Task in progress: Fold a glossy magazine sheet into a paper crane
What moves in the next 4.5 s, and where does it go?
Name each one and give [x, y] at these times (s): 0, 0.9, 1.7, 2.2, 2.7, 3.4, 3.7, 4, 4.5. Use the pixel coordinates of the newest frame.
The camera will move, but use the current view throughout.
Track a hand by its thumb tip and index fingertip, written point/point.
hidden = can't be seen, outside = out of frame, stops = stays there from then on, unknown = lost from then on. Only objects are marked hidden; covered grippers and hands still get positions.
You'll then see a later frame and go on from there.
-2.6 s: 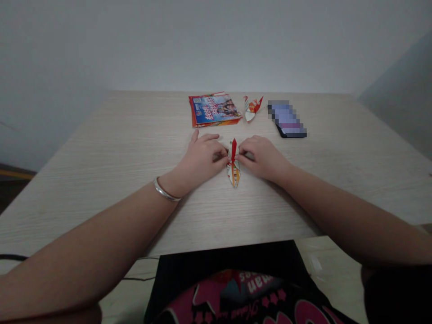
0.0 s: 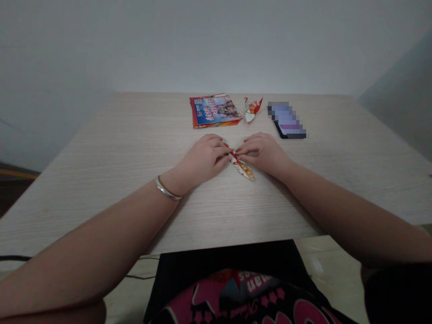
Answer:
left hand: [231, 158]/[232, 157] [228, 160]/[226, 151] [222, 155]/[223, 158] [222, 158]/[231, 157] [221, 165]/[233, 160] [226, 165]/[227, 164] [228, 167]/[226, 164] [229, 164]/[225, 163] [227, 161]/[225, 162]
right hand: [236, 157]/[235, 159] [236, 161]/[231, 162] [237, 162]/[238, 160] [239, 162]/[238, 161] [250, 151]/[238, 155] [239, 161]/[239, 166] [237, 165]/[235, 165] [237, 163]/[236, 164] [237, 161]/[236, 162]

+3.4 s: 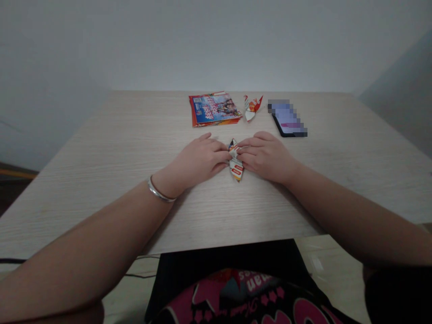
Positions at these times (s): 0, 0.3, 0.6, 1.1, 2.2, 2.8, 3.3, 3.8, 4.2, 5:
partly folded colorful magazine-paper crane: [235, 160] [234, 160] [233, 157] [233, 153] stops
left hand: [226, 164]/[226, 163] [227, 166]/[225, 163] [229, 163]/[225, 162] [227, 160]/[225, 160] [226, 156]/[222, 160] [226, 157]/[226, 152] [227, 155]/[230, 152] [226, 154]/[228, 153] [229, 155]/[228, 152] [227, 156]/[226, 148]
right hand: [239, 160]/[239, 165] [237, 164]/[235, 164] [237, 162]/[236, 163] [237, 160]/[236, 161] [236, 155]/[239, 156] [234, 153]/[235, 152] [232, 152]/[228, 151] [231, 155]/[232, 152] [231, 155]/[233, 153] [232, 156]/[234, 148]

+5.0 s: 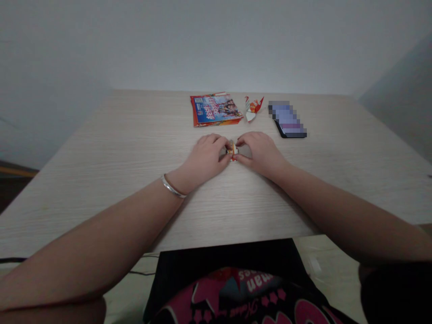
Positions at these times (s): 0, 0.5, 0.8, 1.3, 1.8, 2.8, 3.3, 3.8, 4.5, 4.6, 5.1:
left hand: [229, 155]/[228, 148] [226, 154]/[228, 145] [224, 154]/[228, 145] [227, 153]/[224, 150] [227, 149]/[223, 147] [232, 156]/[226, 158] [231, 158]/[234, 149] [231, 155]/[232, 150] [229, 155]/[229, 149] stops

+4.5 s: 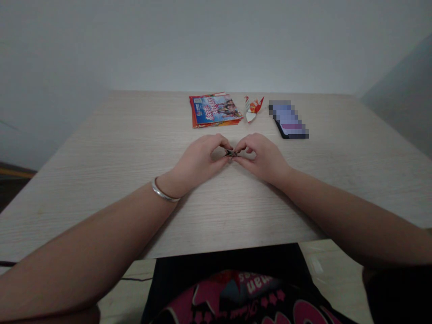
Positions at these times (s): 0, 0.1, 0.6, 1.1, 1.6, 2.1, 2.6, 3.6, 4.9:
right hand: [233, 158]/[235, 156] [233, 158]/[237, 156] [235, 151]/[236, 152] [235, 149]/[237, 149] [236, 151]/[236, 150] [237, 150]/[237, 152] [231, 156]/[234, 149] [235, 151]/[237, 151] [237, 151]/[232, 153]

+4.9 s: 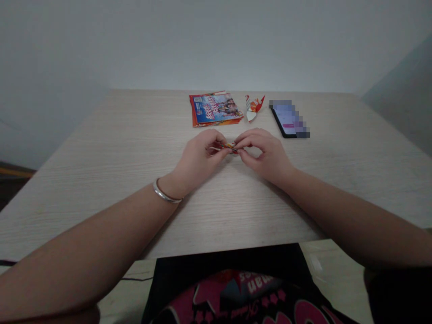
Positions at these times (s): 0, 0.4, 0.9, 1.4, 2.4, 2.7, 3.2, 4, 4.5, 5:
partly folded colorful magazine-paper crane: [231, 148] [234, 155] [231, 148] [233, 152] [229, 147] [230, 148] [235, 146] [233, 154] stops
left hand: [228, 150]/[226, 149] [230, 150]/[228, 152] [236, 157]/[232, 150] [232, 157]/[229, 158] [233, 158]/[229, 160] [232, 159]/[224, 161] [231, 153]/[235, 133] [232, 155]/[231, 156] [234, 158]/[231, 160] [233, 156]/[227, 159]
right hand: [239, 151]/[234, 154] [236, 152]/[234, 147] [231, 154]/[235, 155] [231, 155]/[237, 157] [231, 157]/[238, 157] [229, 159]/[238, 157] [234, 156]/[235, 155] [238, 151]/[237, 145] [239, 157]/[232, 143] [235, 155]/[234, 143]

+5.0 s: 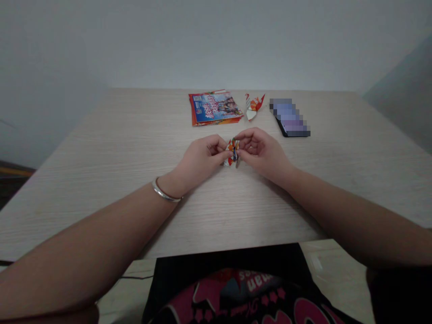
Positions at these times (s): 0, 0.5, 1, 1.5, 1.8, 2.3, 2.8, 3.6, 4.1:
left hand: [233, 154]/[227, 158] [236, 161]/[231, 158] [238, 162]/[231, 162] [234, 155]/[224, 163] [233, 154]/[224, 162] [234, 152]/[227, 160] [232, 152]/[229, 156] [234, 156]/[229, 157] unknown
right hand: [235, 154]/[234, 141] [237, 154]/[233, 148] [238, 153]/[237, 154] [237, 153]/[239, 155] [238, 153]/[240, 153] [236, 151]/[239, 153] [236, 151]/[238, 153] [232, 155]/[241, 158] [231, 159]/[242, 159]

